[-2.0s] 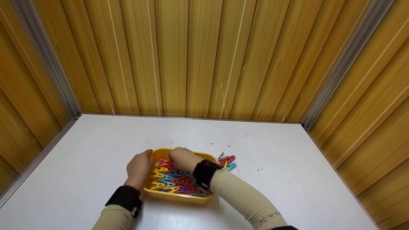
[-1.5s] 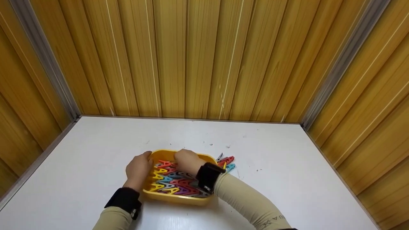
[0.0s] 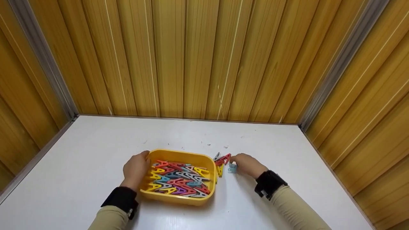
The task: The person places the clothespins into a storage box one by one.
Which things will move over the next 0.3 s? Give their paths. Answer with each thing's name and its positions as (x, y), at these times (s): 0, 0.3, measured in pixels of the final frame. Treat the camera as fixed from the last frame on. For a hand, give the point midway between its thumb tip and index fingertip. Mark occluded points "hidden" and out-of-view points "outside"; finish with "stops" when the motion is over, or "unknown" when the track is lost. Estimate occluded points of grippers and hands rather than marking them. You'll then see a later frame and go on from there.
light blue clothespin: (233, 168) (215, 143)
right hand: (236, 168) (224, 148)

